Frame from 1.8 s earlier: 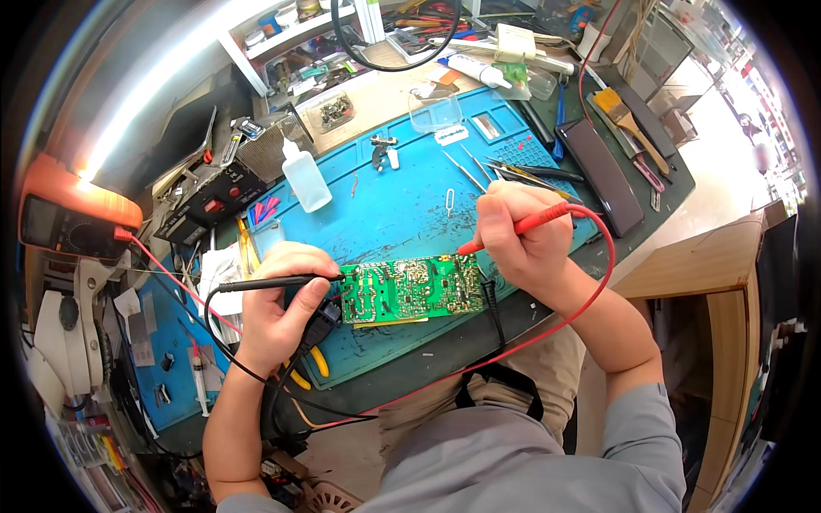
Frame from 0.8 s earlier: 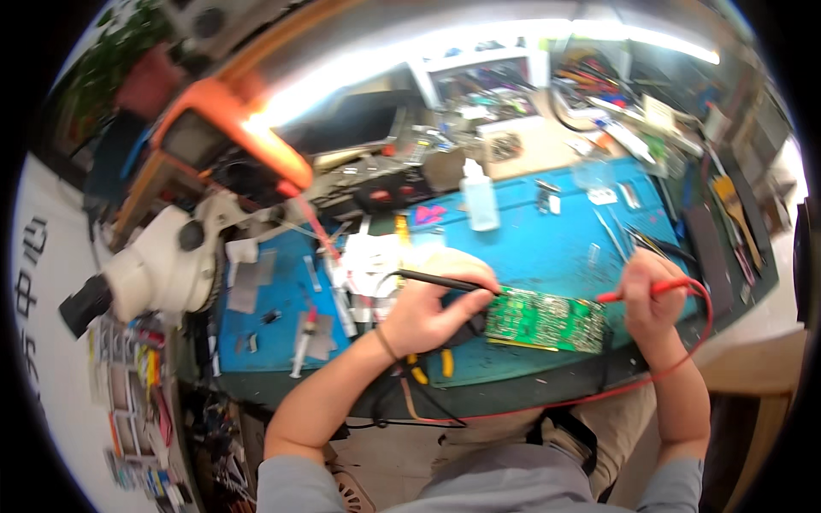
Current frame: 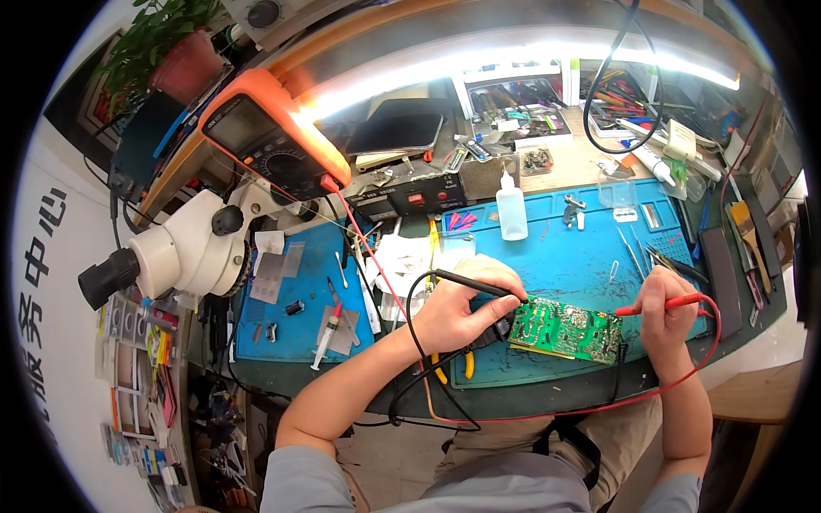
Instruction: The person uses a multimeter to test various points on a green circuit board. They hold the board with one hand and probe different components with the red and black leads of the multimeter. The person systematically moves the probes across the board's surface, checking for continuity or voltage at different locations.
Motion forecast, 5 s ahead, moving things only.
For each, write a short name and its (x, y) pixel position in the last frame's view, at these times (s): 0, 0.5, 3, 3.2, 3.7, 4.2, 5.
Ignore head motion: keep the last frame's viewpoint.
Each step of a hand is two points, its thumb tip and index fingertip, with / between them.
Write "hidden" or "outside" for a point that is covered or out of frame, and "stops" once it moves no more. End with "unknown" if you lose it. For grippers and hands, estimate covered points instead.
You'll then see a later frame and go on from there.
right hand: (651, 277)/(648, 306) (642, 278)/(647, 303) (626, 281)/(646, 309) (626, 281)/(647, 308) (638, 281)/(639, 309) stops

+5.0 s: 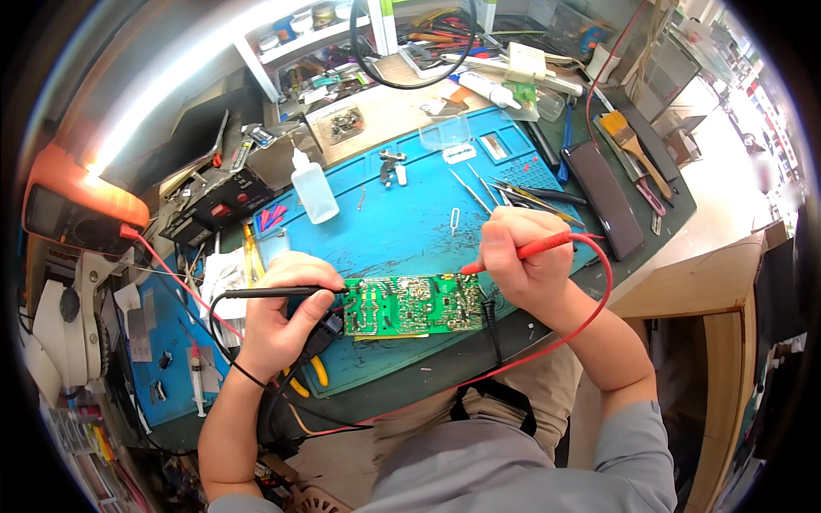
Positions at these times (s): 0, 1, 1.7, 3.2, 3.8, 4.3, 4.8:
red multimeter probe: (518, 253) (520, 258) (564, 210) (527, 227) (531, 232) (528, 242) (529, 239)
black multimeter probe: (281, 292) (279, 292) (277, 301) stops
left hand: (332, 295)/(333, 288) (330, 296)/(332, 289) (331, 304)/(328, 297) stops
right hand: (483, 229)/(500, 256) (475, 231)/(507, 259) (518, 181)/(538, 225) (482, 222)/(503, 245) (486, 231)/(504, 250) (477, 239)/(505, 255) (477, 232)/(511, 253)

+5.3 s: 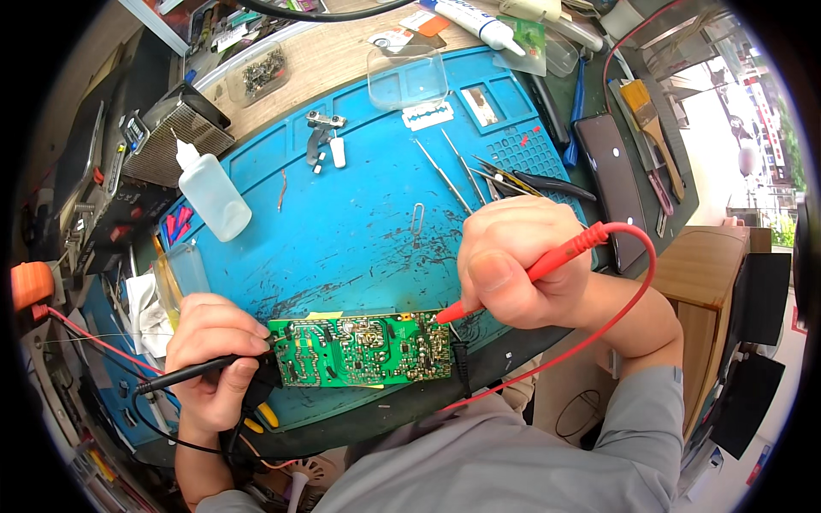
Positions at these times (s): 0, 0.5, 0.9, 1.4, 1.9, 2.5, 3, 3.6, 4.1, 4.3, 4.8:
red multimeter probe: (526, 276) (525, 276) (524, 276) (523, 274) (533, 276) (526, 258) (527, 266) (527, 279) (539, 275) (537, 286) (542, 279)
black multimeter probe: (196, 371) (197, 370) (195, 370) (193, 368) (203, 367) (228, 335) (227, 335) (198, 356) stops
left hand: (263, 363)/(257, 346) (263, 364)/(256, 345) (261, 361)/(255, 344) (260, 361)/(255, 343) (269, 354)/(267, 344) (281, 344)/(281, 330) (273, 345)/(273, 333) (262, 347)/(260, 336) stops
right hand: (468, 258)/(487, 295) (461, 270)/(483, 297) (463, 263)/(485, 298) (464, 260)/(489, 299) (465, 265)/(508, 283) (493, 238)/(503, 275) (483, 250)/(501, 277) (464, 260)/(504, 284) (477, 258)/(504, 287) (470, 275)/(506, 295) (483, 258)/(505, 288)

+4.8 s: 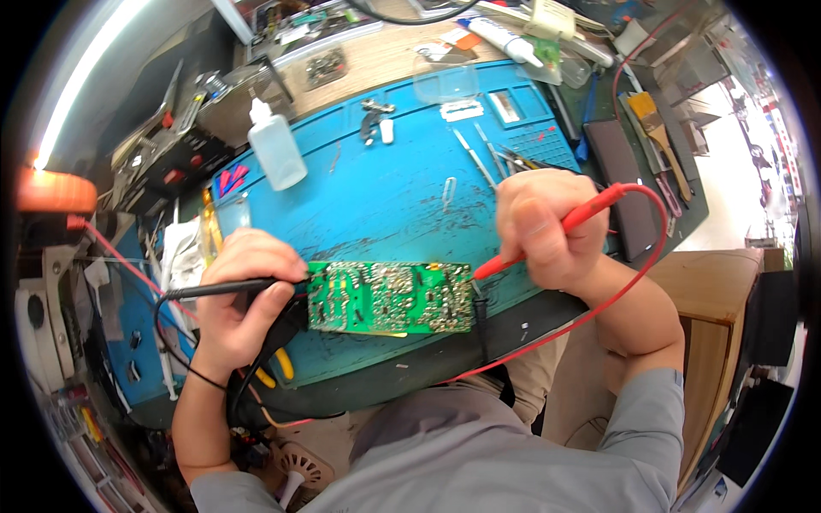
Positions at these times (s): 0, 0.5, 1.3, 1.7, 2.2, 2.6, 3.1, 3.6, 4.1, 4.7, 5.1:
red multimeter probe: (552, 231) (595, 229) (580, 324) (575, 308) (560, 291) (557, 295) (570, 288) (551, 366) (518, 380) (523, 377) (541, 368)
black multimeter probe: (231, 287) (240, 272) (219, 276) (219, 277) (210, 276) (207, 279) (212, 283) (189, 307) (150, 311) (242, 420) (287, 471)
left hand: (293, 289)/(292, 277) (300, 280)/(300, 268) (269, 276)/(275, 262) (258, 272)/(265, 258) (245, 269)/(251, 255) (248, 272)/(256, 257) (250, 277)/(256, 263) (210, 313)/(201, 285) (169, 295)/(163, 262) (251, 422)/(231, 374) (276, 424)/(274, 415)
right hand: (502, 206)/(521, 244) (590, 183)/(555, 233) (599, 302)/(552, 308) (585, 285)/(545, 286) (556, 258)/(530, 274) (543, 266)/(530, 276) (551, 246)/(538, 277) (528, 380)/(536, 348) (521, 395)/(515, 376) (511, 392)/(511, 370) (528, 402)/(524, 361)

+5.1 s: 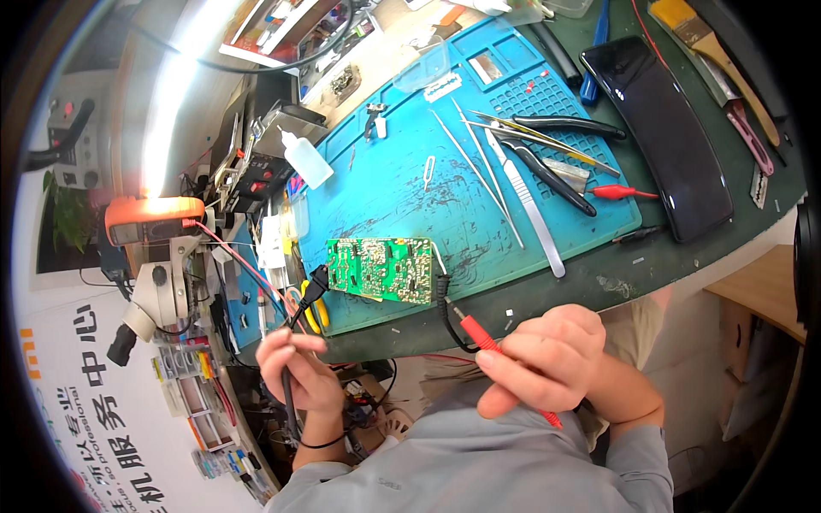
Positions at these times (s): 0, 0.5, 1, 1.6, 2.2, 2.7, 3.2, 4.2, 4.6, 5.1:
red multimeter probe: (507, 368) (488, 334) (527, 301) (524, 271) (525, 346) (529, 352) (530, 352) (521, 330) (533, 282) (511, 281)
black multimeter probe: (287, 385) (304, 319) (310, 300) (302, 295) (300, 337) (298, 340) (297, 340) (281, 335) (298, 308) (228, 270)
green circuit board: (380, 269) (380, 269) (379, 269) (372, 273) (373, 312) (375, 313) (376, 314) (352, 306) (373, 287) (376, 279)
left hand: (294, 352)/(291, 345) (323, 297)/(313, 282) (316, 285)/(318, 272) (309, 283)/(309, 267) (300, 321)/(298, 306) (302, 324)/(299, 307) (301, 323)/(298, 308) (288, 315)/(280, 300) (297, 295)/(296, 275) (245, 260)/(259, 243)
right hand: (476, 401)/(485, 353) (457, 328)/(470, 325) (498, 297)/(501, 282) (485, 277)/(497, 264) (501, 353)/(500, 354) (493, 359)/(506, 359) (494, 363)/(504, 360) (485, 331)/(494, 330) (496, 282)/(510, 276) (485, 282)/(456, 241)

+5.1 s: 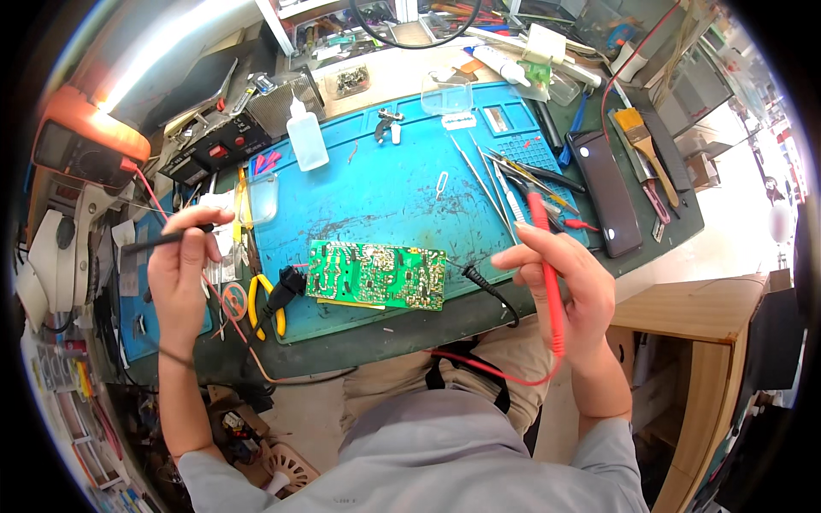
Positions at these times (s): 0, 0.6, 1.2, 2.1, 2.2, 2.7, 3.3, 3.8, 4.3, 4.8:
red multimeter probe: (549, 267) (525, 247) (520, 243) (521, 245) (521, 248) (519, 244) (523, 242) (525, 242) (533, 239) (531, 239)
black multimeter probe: (169, 239) (221, 247) (238, 255) (236, 251) (242, 248) (254, 226) (265, 228) (264, 228) (280, 222) (282, 223)
left hand: (198, 229)/(217, 213) (268, 247)/(284, 227) (296, 258)/(299, 239) (286, 253)/(298, 234) (295, 250)/(302, 236) (292, 235)/(302, 232) (301, 241)/(310, 237) (301, 239)/(311, 237) (315, 241)/(319, 237) (317, 241)/(320, 237)
right hand: (513, 272)/(513, 235) (473, 240)/(483, 246) (470, 237)/(478, 242) (473, 235)/(481, 244) (472, 236)/(481, 246) (470, 233)/(478, 244) (478, 231)/(485, 239) (481, 230)/(488, 242) (492, 228)/(497, 245) (493, 227)/(498, 244)

